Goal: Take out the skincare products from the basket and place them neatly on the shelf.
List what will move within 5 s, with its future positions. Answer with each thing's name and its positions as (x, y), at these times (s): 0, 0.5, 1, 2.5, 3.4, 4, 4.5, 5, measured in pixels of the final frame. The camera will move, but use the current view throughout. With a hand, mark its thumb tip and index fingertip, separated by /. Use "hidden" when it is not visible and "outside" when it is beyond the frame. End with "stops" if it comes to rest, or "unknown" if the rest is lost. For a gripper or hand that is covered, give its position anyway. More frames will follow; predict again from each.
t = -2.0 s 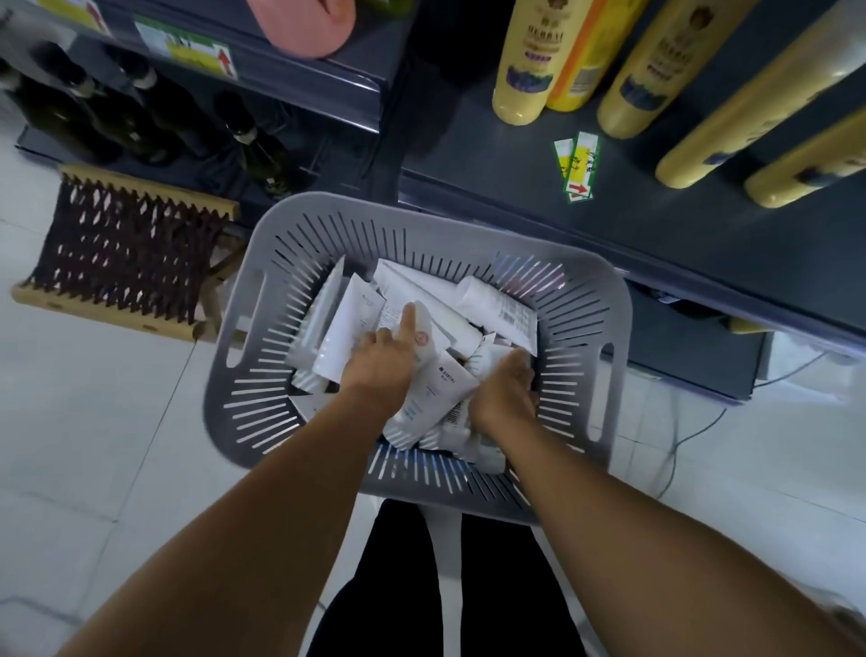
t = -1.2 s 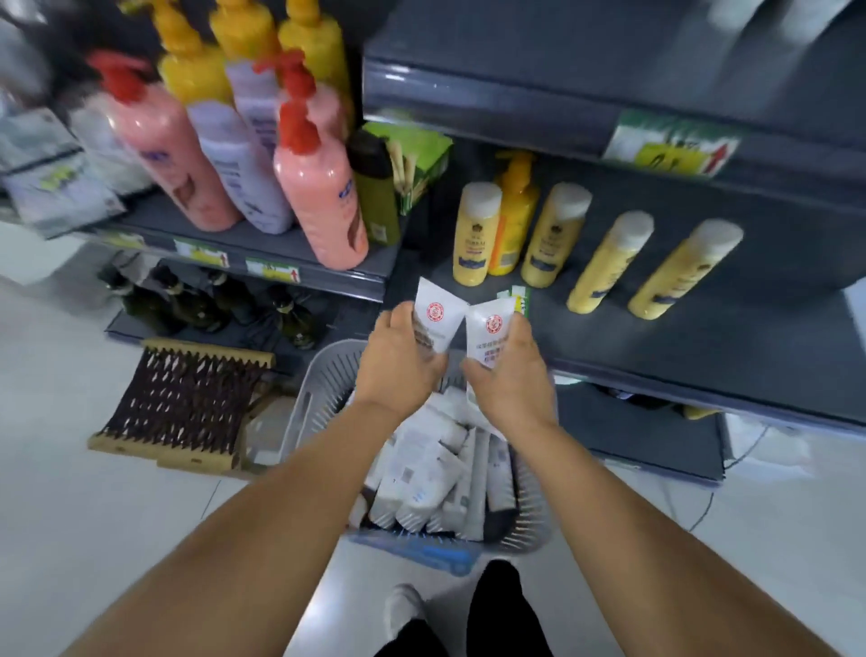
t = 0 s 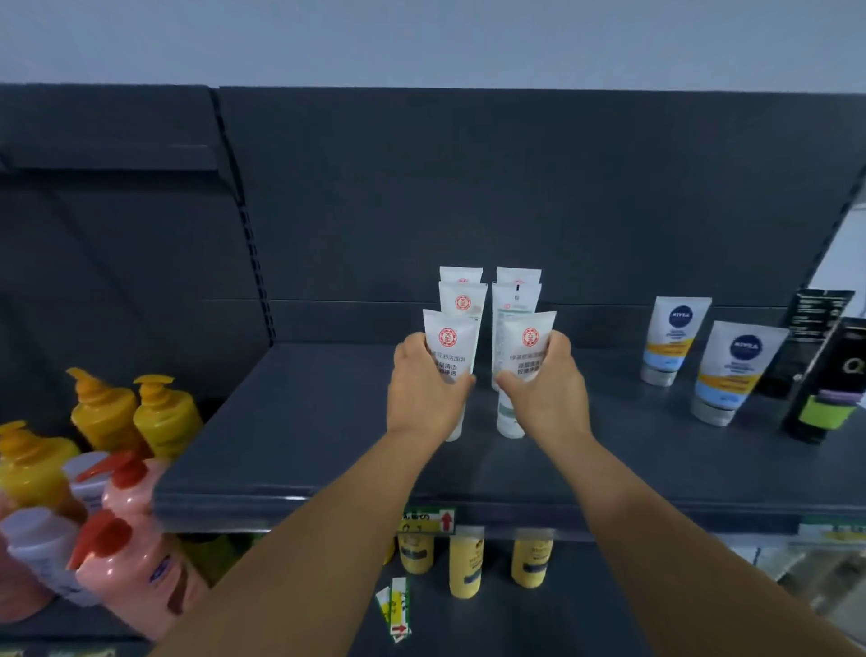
short white tube with purple logo: hidden hidden hidden outside outside outside (502, 464) (592, 397)
short white tube with purple logo: hidden hidden hidden outside outside outside (576, 498) (652, 408)
left hand: (471, 376)/(437, 346) (473, 372)/(424, 326) (331, 602)/(297, 501) outside outside outside (530, 520)/(478, 434) (617, 444)/(576, 396)
right hand: (498, 374)/(530, 350) (489, 368)/(532, 330) (341, 601)/(395, 491) outside outside outside (585, 460)/(609, 431) (660, 384)/(678, 359)

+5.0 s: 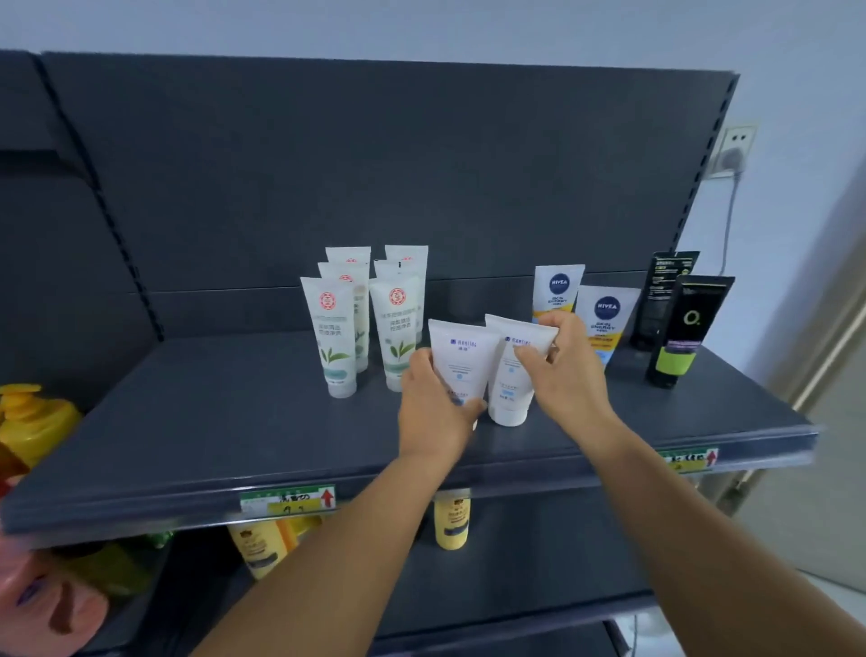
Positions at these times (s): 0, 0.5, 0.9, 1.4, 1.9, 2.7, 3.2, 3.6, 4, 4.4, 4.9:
short white tube with purple logo: (461, 363) (468, 340) (470, 316) (462, 326) stops
short white tube with purple logo: (514, 368) (519, 346) (521, 325) stops
left hand: (485, 405)/(448, 364) (488, 376)/(451, 348) (484, 347)/(446, 321) (470, 405)/(426, 342) outside/(208, 584) outside outside outside outside outside outside
right hand: (521, 345)/(537, 321) (512, 378)/(529, 358) (519, 356)/(536, 339) (489, 400)/(520, 348) outside/(315, 566) outside outside outside outside outside outside

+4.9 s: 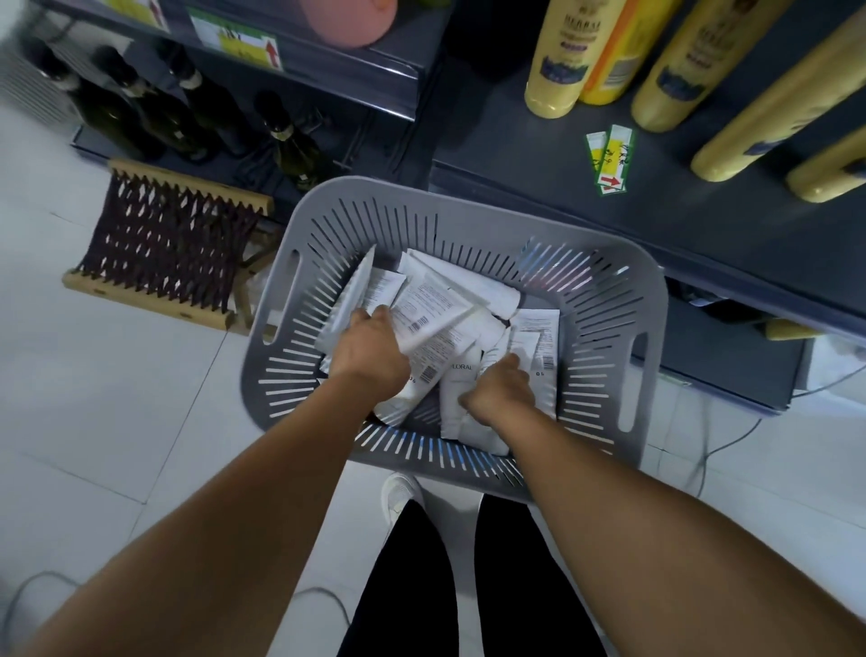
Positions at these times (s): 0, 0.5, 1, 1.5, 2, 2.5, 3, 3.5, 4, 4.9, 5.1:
short white tube with purple logo: (425, 310) (438, 264) outside hidden hidden hidden hidden hidden hidden hidden hidden
white tube with red logo and green leaf: (492, 368) (519, 329) hidden hidden hidden hidden hidden hidden hidden hidden hidden
left hand: (395, 353)/(380, 311) (423, 323)/(395, 270) (696, 53)/outside unknown
right hand: (470, 399)/(512, 360) (503, 363)/(509, 347) (810, 79)/outside unknown

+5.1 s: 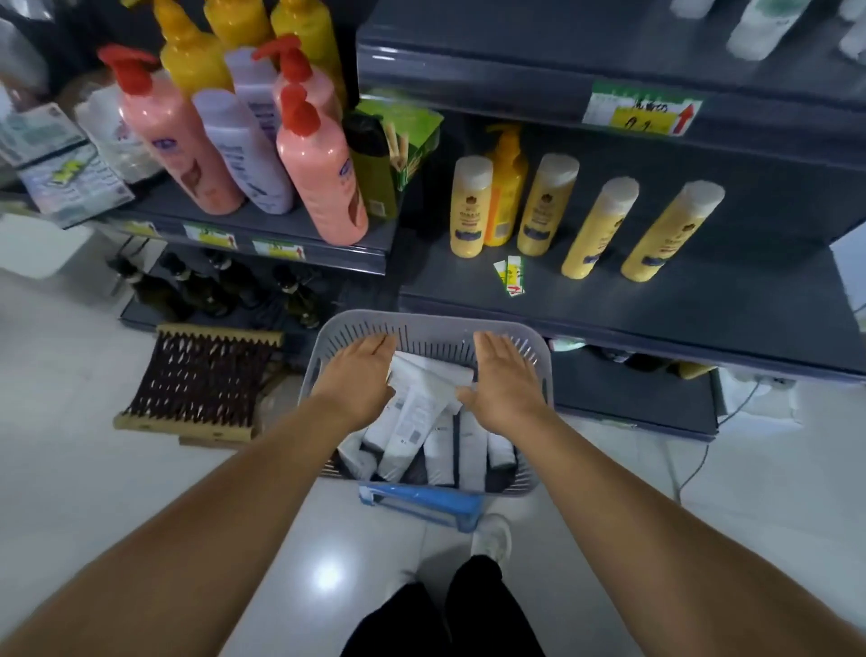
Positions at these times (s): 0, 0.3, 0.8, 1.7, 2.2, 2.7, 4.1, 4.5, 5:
short white tube with purple logo: (357, 458) (357, 458) (364, 459) (371, 439) (380, 425) (392, 384) outside outside outside
tall white FLORAL tube: (413, 428) (413, 428) (413, 428) (404, 427) (407, 427) (426, 363) outside outside outside
left hand: (394, 382)/(390, 326) (362, 422)/(368, 371) (354, 451)/(359, 446) (367, 420)/(360, 419) (373, 408)/(363, 408) (382, 364)/(373, 369) outside outside outside
right hand: (458, 383)/(482, 323) (441, 412)/(456, 357) (411, 434)/(419, 387) (420, 421)/(433, 387) (423, 411)/(436, 390) (444, 339)/(440, 338) outside outside outside

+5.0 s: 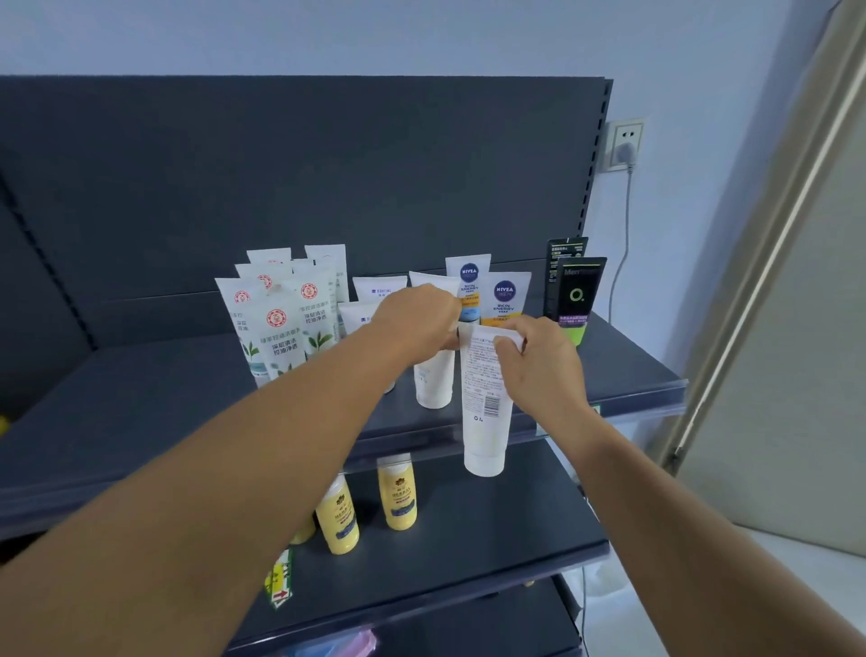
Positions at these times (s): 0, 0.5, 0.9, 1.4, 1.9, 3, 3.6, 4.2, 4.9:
short white tube with purple logo: (434, 366) (416, 358) stops
tall white FLORAL tube: (487, 398) (416, 413) (146, 466) outside (55, 373) (25, 277) stops
left hand: (451, 331)/(440, 325) (411, 404)/(404, 352) (175, 496)/(139, 417) outside (35, 401)/(40, 363) outside outside outside outside
right hand: (503, 333)/(494, 327) (435, 338)/(433, 341) (125, 408)/(148, 406) outside/(20, 423) (46, 414)/(102, 390) outside/(27, 492) outside outside outside

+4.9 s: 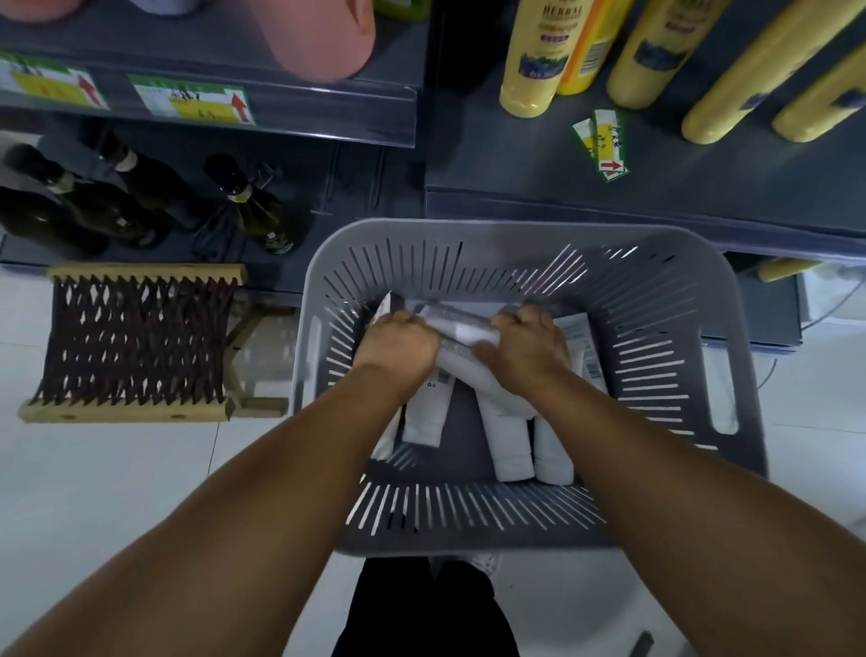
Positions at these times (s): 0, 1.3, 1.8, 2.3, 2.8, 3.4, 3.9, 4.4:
tall white FLORAL tube: (467, 368) (502, 407) hidden hidden hidden hidden hidden hidden
tall white FLORAL tube: (467, 328) (620, 316) hidden hidden hidden hidden hidden hidden
left hand: (403, 346)/(415, 328) (497, 327)/(477, 342) unknown
right hand: (475, 342)/(498, 316) (584, 324)/(601, 289) unknown

